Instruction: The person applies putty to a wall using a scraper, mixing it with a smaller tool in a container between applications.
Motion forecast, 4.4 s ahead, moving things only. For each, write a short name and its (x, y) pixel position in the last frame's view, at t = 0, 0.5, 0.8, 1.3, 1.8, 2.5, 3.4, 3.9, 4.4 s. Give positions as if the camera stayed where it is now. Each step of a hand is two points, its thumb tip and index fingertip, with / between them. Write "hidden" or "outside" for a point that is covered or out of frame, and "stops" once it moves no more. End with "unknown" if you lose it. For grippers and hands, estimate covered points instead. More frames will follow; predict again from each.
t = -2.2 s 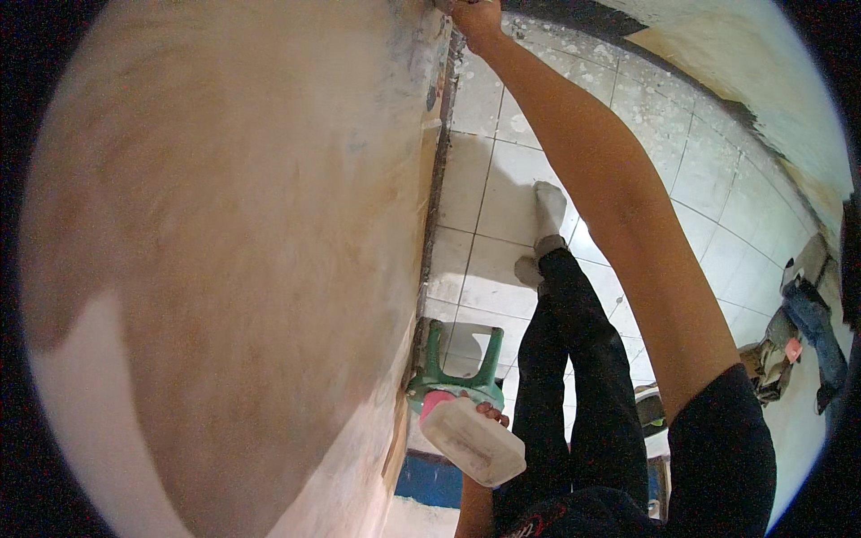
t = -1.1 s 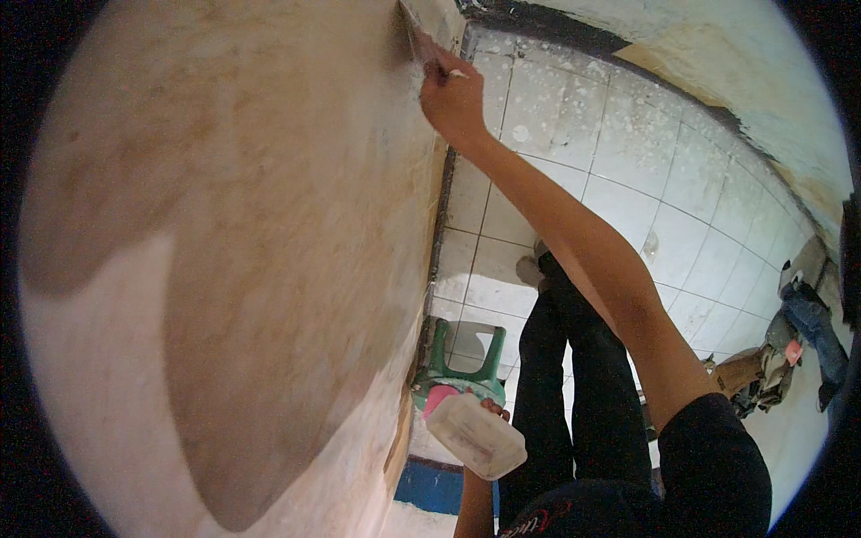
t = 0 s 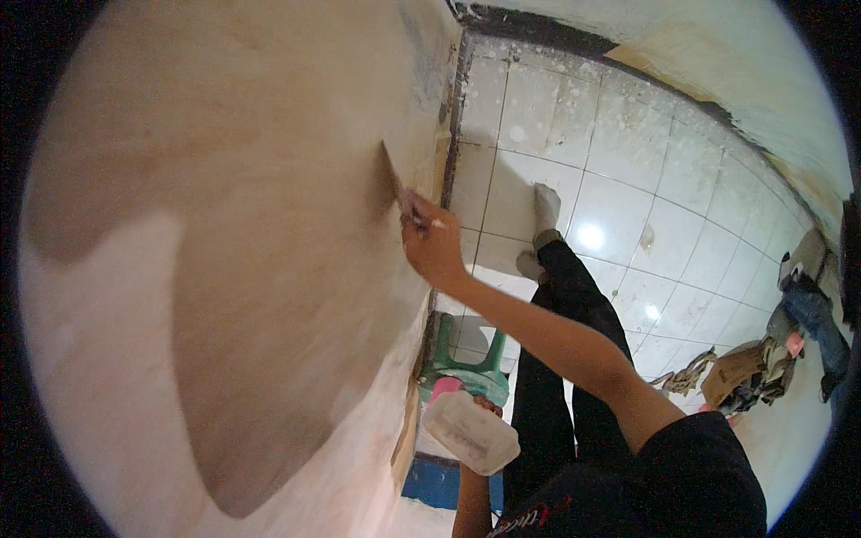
pink putty scraper: (397, 182) (424, 430) hidden hidden hidden hidden hidden outside (784, 435)
white rectangular plastic container: (470, 432) (452, 460) hidden hidden hidden hidden hidden hidden outside
left hand: (446, 419)/(466, 405) (419, 446)/(435, 425) unknown
right hand: (408, 215)/(406, 192) (452, 468)/(423, 421) unknown

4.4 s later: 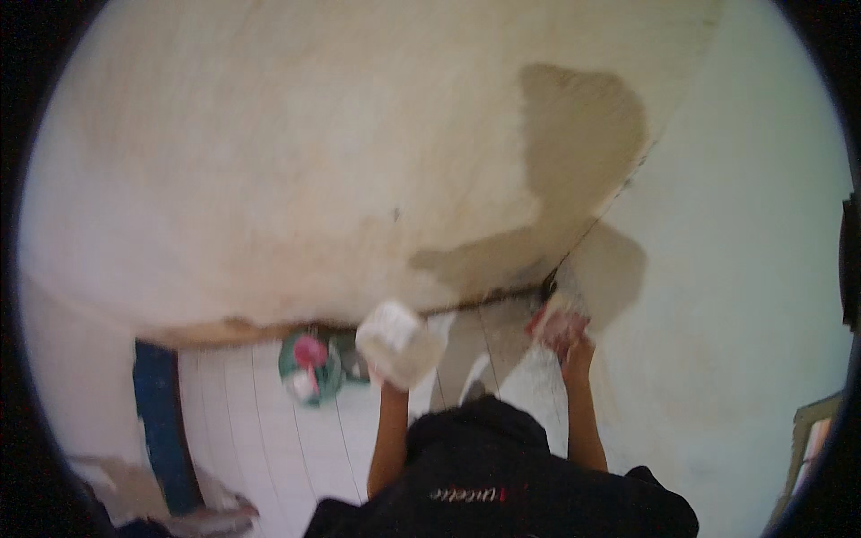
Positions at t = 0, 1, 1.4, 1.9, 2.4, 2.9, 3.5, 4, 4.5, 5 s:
pink putty scraper: (558, 325) (367, 372) (345, 376) (347, 373) (348, 329) (327, 337) (308, 346) (325, 339) (328, 365) (338, 361)
white rectangular plastic container: (400, 344) (391, 362) (373, 367) (382, 356) (378, 359) (367, 369) (368, 374) (366, 363) (363, 354) (355, 351)
left hand: (381, 341)/(390, 329) (351, 359)/(373, 333) (327, 368)/(353, 337) (339, 363)/(362, 331) (325, 359)/(355, 326) (312, 352)/(345, 325) (313, 350)/(343, 325) (317, 352)/(343, 327) (319, 362)/(345, 328) (309, 377)/(327, 337)
right hand: (572, 329)/(567, 324) (380, 369)/(370, 352) (358, 372)/(344, 355) (362, 367)/(349, 347) (360, 334)/(349, 311) (339, 334)/(322, 319) (332, 353)/(305, 333) (347, 359)/(324, 335) (346, 377)/(315, 356) (361, 389)/(340, 369)

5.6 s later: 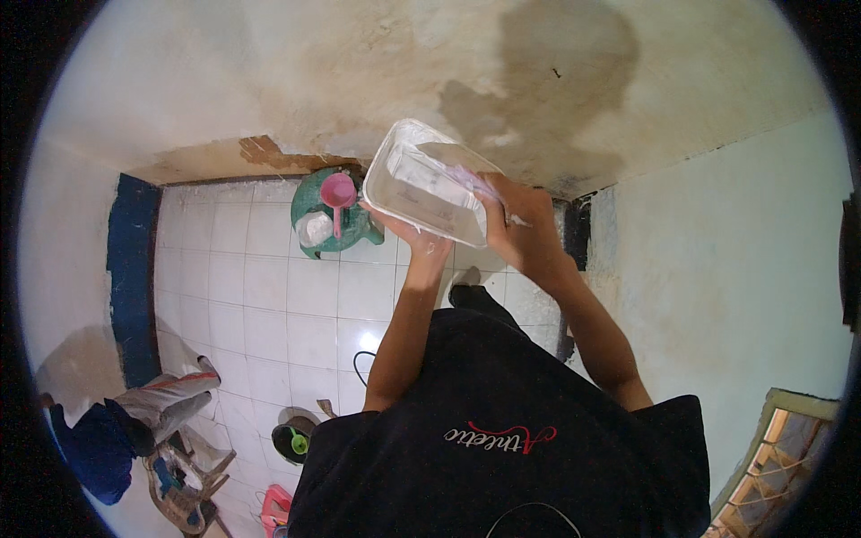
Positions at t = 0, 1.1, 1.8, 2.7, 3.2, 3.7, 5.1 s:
pink putty scraper: (460, 174) (447, 194) (438, 206) (450, 218) (450, 213) (437, 223) (443, 228)
white rectangular plastic container: (430, 183) (421, 188) (446, 209) (441, 217) (430, 225) (428, 223) (411, 233)
left hand: (359, 203)/(391, 159) (364, 203)/(394, 163) (408, 198)/(442, 172) (384, 198)/(435, 183) (368, 208)/(405, 184) (366, 202)/(416, 184) (352, 213)/(394, 192)
right hand: (484, 197)/(474, 182) (470, 211)/(464, 193) (457, 208)/(451, 179) (470, 208)/(462, 198) (471, 212)/(470, 196) (456, 221)/(452, 209) (465, 226)/(452, 210)

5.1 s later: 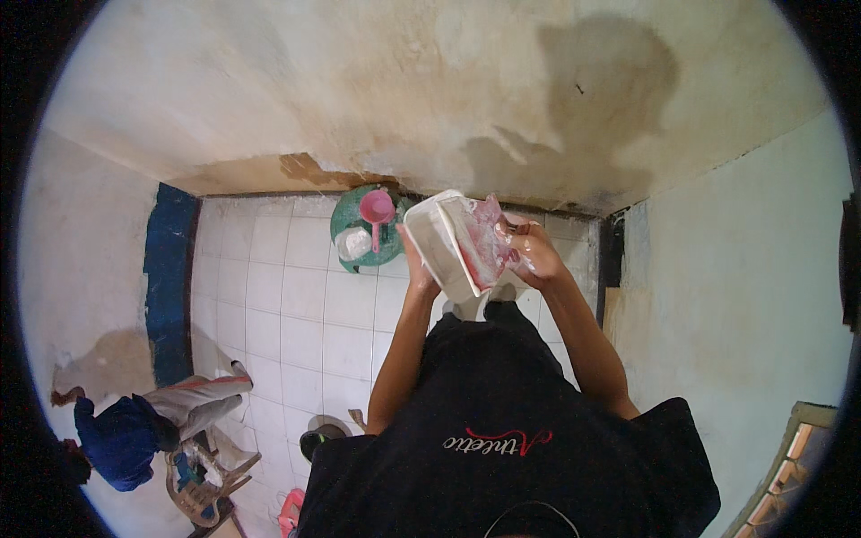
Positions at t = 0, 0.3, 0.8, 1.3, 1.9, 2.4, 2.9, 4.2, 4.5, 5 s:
pink putty scraper: (480, 239) (488, 226) (469, 186) (408, 56) (422, 75) (445, 17) (412, 31) (494, 37) (462, 99) (493, 34)
white rectangular plastic container: (451, 245) (383, 282) (341, 310) (306, 277) (285, 281) (266, 268) (263, 259) (286, 269) (292, 266) (310, 276)
left hand: (395, 226)/(434, 207) (343, 281)/(364, 258) (310, 318)/(327, 294) (273, 287)/(286, 263) (258, 292)/(270, 268) (239, 276)/(251, 253) (235, 265)/(248, 244) (260, 276)/(272, 253) (265, 275)/(277, 253) (287, 280)/(300, 258)
right hand: (501, 236)/(489, 222) (517, 231)/(503, 220) (497, 199)/(489, 180) (421, 53)/(417, 49) (434, 82)/(428, 73) (451, 31)/(445, 20) (418, 41)/(420, 32) (500, 38)/(494, 30) (473, 86)/(463, 84) (498, 50)/(490, 34)

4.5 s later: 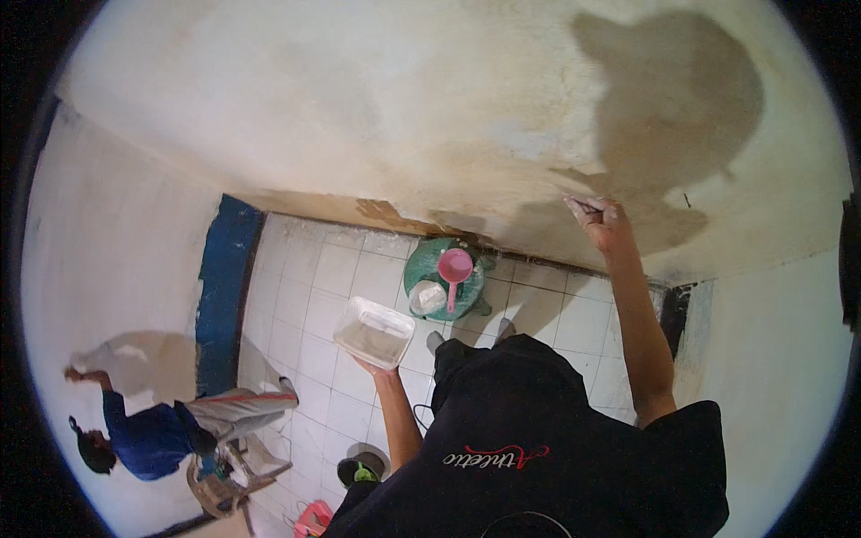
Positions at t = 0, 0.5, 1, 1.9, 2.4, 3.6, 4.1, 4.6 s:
pink putty scraper: (583, 202) (638, 149) (579, 341) (507, 328) (512, 382) (522, 463) (448, 347) (447, 334)
white rectangular plastic container: (374, 334) (392, 348) (391, 337) (395, 370) (395, 381) (335, 350) (385, 329) (395, 334)
left hand: (344, 339)/(358, 317) (368, 349)/(383, 328) (363, 337)/(381, 318) (366, 356)/(390, 344) (350, 370)/(382, 354) (306, 347)/(325, 334) (352, 311)/(378, 307) (370, 322)/(391, 321)
right hand: (597, 190)/(585, 182) (641, 172)/(634, 148) (567, 349)/(570, 335) (523, 338)/(518, 327) (521, 407)/(522, 388) (522, 475)/(523, 465) (470, 366)/(466, 345) (457, 337)/(467, 330)

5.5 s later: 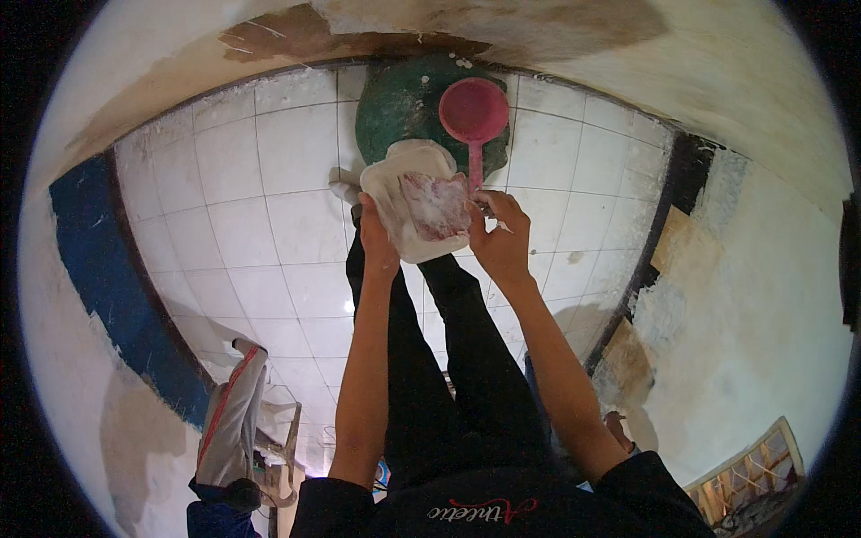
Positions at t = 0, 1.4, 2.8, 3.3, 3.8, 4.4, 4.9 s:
pink putty scraper: (437, 206) (391, 210) (439, 226) (438, 235) (433, 198) (422, 182) (413, 173)
white rectangular plastic container: (416, 204) (377, 213) (378, 220) (392, 217) (366, 221) (359, 235) (372, 229)
left hand: (359, 197)/(386, 184) (329, 206)/(352, 195) (367, 170)/(376, 182) (375, 172)/(386, 181) (349, 167)/(367, 177) (343, 183)/(360, 190) (351, 171)/(374, 178)
right hand: (472, 209)/(476, 199) (427, 201)/(442, 178) (450, 234)/(450, 231) (445, 246)/(446, 238) (445, 208)/(440, 199) (435, 185)/(432, 185) (420, 183)/(428, 181)

